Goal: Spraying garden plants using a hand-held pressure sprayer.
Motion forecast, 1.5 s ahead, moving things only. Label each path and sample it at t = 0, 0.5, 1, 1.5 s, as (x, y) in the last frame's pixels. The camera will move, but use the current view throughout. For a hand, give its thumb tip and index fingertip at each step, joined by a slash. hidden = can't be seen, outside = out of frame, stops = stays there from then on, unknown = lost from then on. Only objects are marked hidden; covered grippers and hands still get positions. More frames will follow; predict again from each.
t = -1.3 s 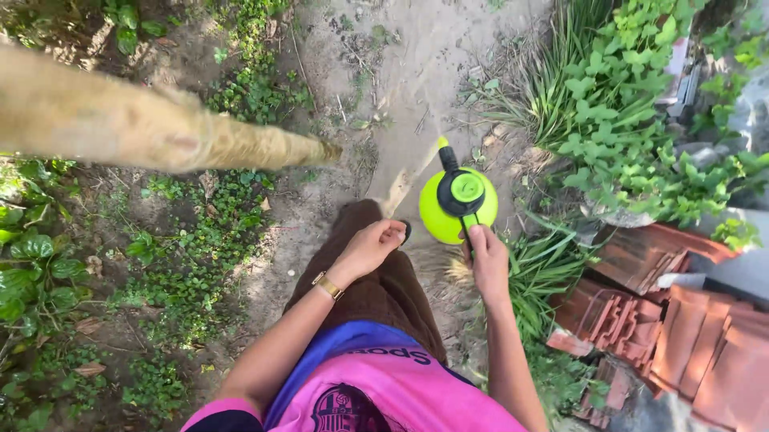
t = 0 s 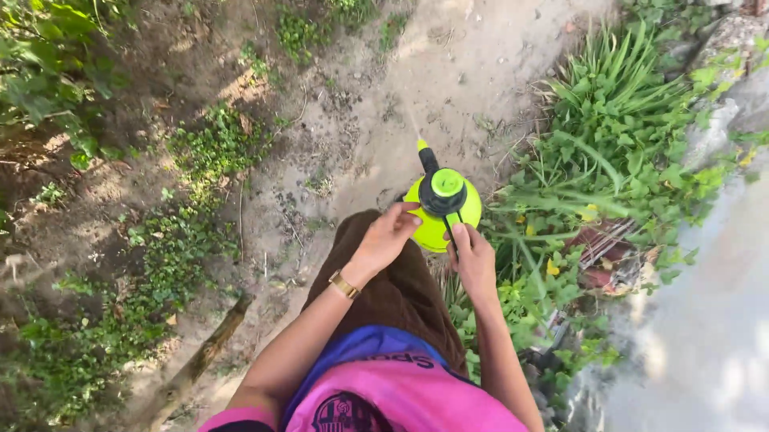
lime green pressure sprayer: (442, 206) (451, 76) outside outside
left hand: (419, 224)/(418, 213) (431, 91)/(430, 90) outside outside
right hand: (458, 228)/(446, 247) (471, 81)/(467, 109) outside outside

